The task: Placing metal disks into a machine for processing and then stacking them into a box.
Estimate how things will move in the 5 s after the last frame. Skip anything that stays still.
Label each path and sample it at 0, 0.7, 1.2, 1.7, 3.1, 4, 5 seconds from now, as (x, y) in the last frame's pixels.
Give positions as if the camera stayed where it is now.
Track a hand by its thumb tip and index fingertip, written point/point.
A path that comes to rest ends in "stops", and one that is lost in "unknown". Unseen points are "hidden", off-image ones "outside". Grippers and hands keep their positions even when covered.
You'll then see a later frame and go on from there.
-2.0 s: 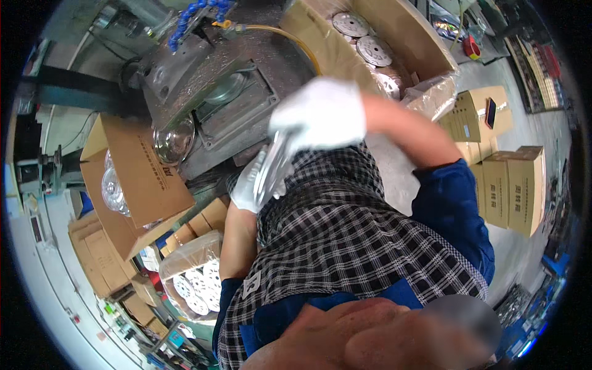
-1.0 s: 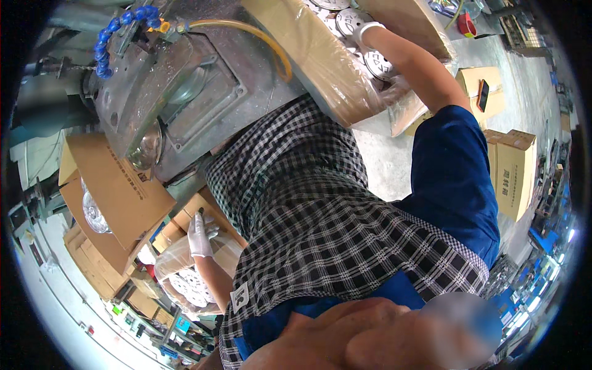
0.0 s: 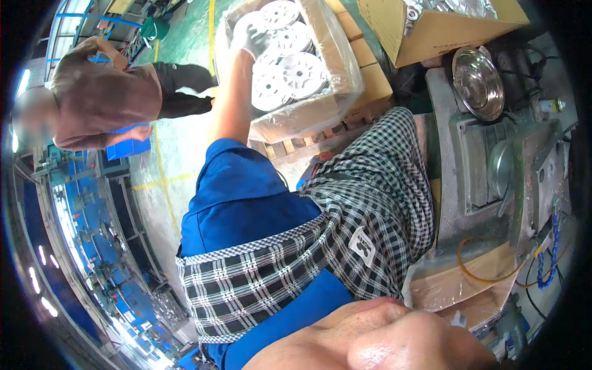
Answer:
round silver metal disk: (252, 32) (280, 5) (459, 179) (485, 198) (559, 158) (554, 141) (552, 140)
left hand: (253, 18)/(261, 22) (272, 8)/(273, 9) (426, 163)/(444, 174) (495, 202)/(507, 167) (567, 170)/(557, 148) (564, 150)/(554, 132) (564, 149)/(554, 132)
right hand: (457, 310)/(456, 314) (456, 315)/(463, 312) (475, 200)/(463, 175) (480, 217)/(488, 205) (460, 243)/(458, 233) (442, 246)/(442, 234) (441, 236)/(441, 226)

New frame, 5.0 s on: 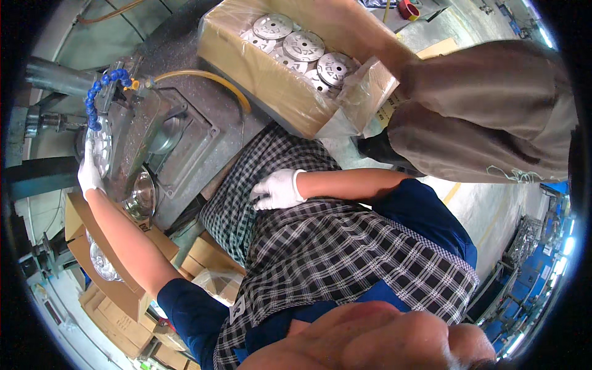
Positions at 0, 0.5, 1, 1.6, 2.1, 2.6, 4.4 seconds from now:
round silver metal disk: (101, 148) (101, 148) (106, 141) (101, 155) (98, 152) (98, 140) (190, 259)
left hand: (88, 141)/(96, 147) (89, 142)/(97, 148) (91, 146)/(93, 156) (87, 160)/(94, 167) (84, 147)/(93, 161) (83, 133)/(92, 140) (176, 239)/(181, 234)
right hand: (258, 209)/(255, 197) (259, 209)/(257, 199) (244, 229)/(242, 214) (243, 236)/(239, 222) (249, 215)/(248, 203) (274, 191)/(269, 179) (216, 245)/(170, 219)

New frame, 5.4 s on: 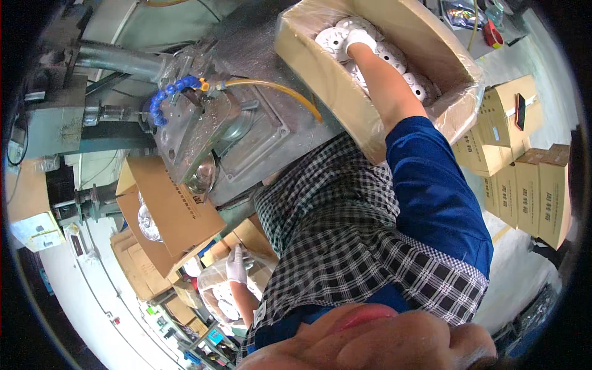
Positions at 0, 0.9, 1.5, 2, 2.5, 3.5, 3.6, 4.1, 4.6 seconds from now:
round silver metal disk: hidden (232, 304) (233, 284) (214, 277) (250, 208) (171, 153) (172, 155) (176, 156) (176, 150)
left hand: (235, 247)/(241, 246) (220, 291)/(223, 287) (226, 296)/(227, 290) (220, 292)/(217, 289) (220, 236)/(204, 220) (162, 158)/(163, 167) (161, 161)/(164, 168) (165, 158)/(166, 167) (164, 154)/(166, 162)
right hand: (345, 42)/(351, 40) (416, 39)/(412, 29) (336, 173)/(343, 143) (321, 191)/(324, 170) (243, 197)/(232, 183) (308, 205)/(304, 196) (307, 203)/(303, 193) stops

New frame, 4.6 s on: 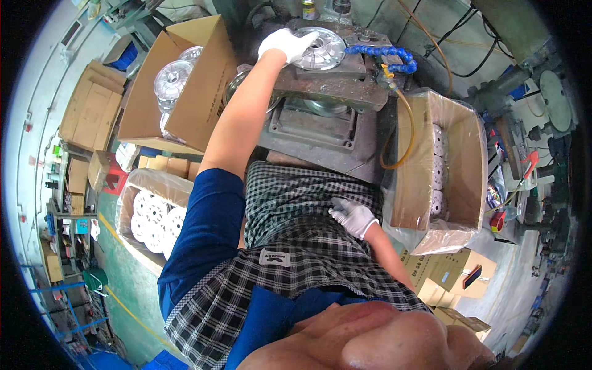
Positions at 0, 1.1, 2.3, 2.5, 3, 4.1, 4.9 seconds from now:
round silver metal disk: (317, 49) (315, 48) (318, 46) (307, 48) (307, 44) (335, 169) (428, 148)
left hand: (318, 37)/(287, 38) (311, 36)/(287, 39) (317, 35)/(290, 38) (305, 36)/(282, 37) (285, 28)/(271, 30) (330, 146)/(343, 159) (252, 158)/(250, 157)
right hand: (332, 212)/(335, 201) (323, 216)/(325, 203) (326, 211)/(332, 200) (325, 212)/(329, 199) (328, 216)/(333, 203) (355, 176)/(365, 145) (434, 136)/(434, 135)

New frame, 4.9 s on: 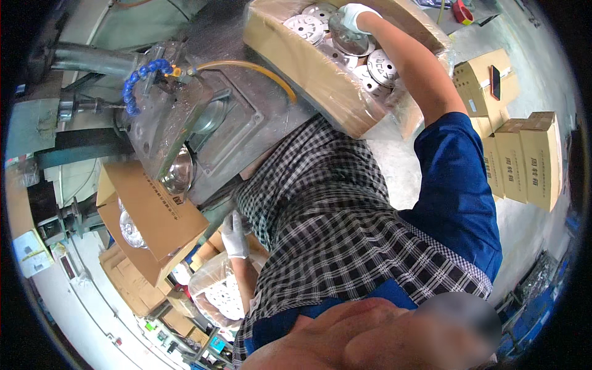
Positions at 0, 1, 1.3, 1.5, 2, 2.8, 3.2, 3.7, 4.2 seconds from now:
round silver metal disk: (351, 34) (335, 50) (334, 42) hidden hidden hidden hidden hidden hidden
round silver metal disk: hidden hidden hidden hidden (241, 273) (229, 281) (201, 238) (254, 180) (186, 163)
left hand: (235, 214)/(236, 211) (257, 215)/(251, 212) (257, 223)/(249, 222) (261, 227)/(253, 225) (235, 289)/(235, 288) (229, 287)/(226, 289) (192, 262)/(194, 251) (204, 208)/(209, 181) (176, 162)/(166, 161)
right hand: (343, 21)/(343, 18) (344, 42)/(348, 37) (342, 49)/(342, 41) (318, 68)/(312, 59) (285, 73)/(274, 63) outside (287, 166)/(296, 189) (253, 155)/(253, 151) (253, 187)/(247, 174)

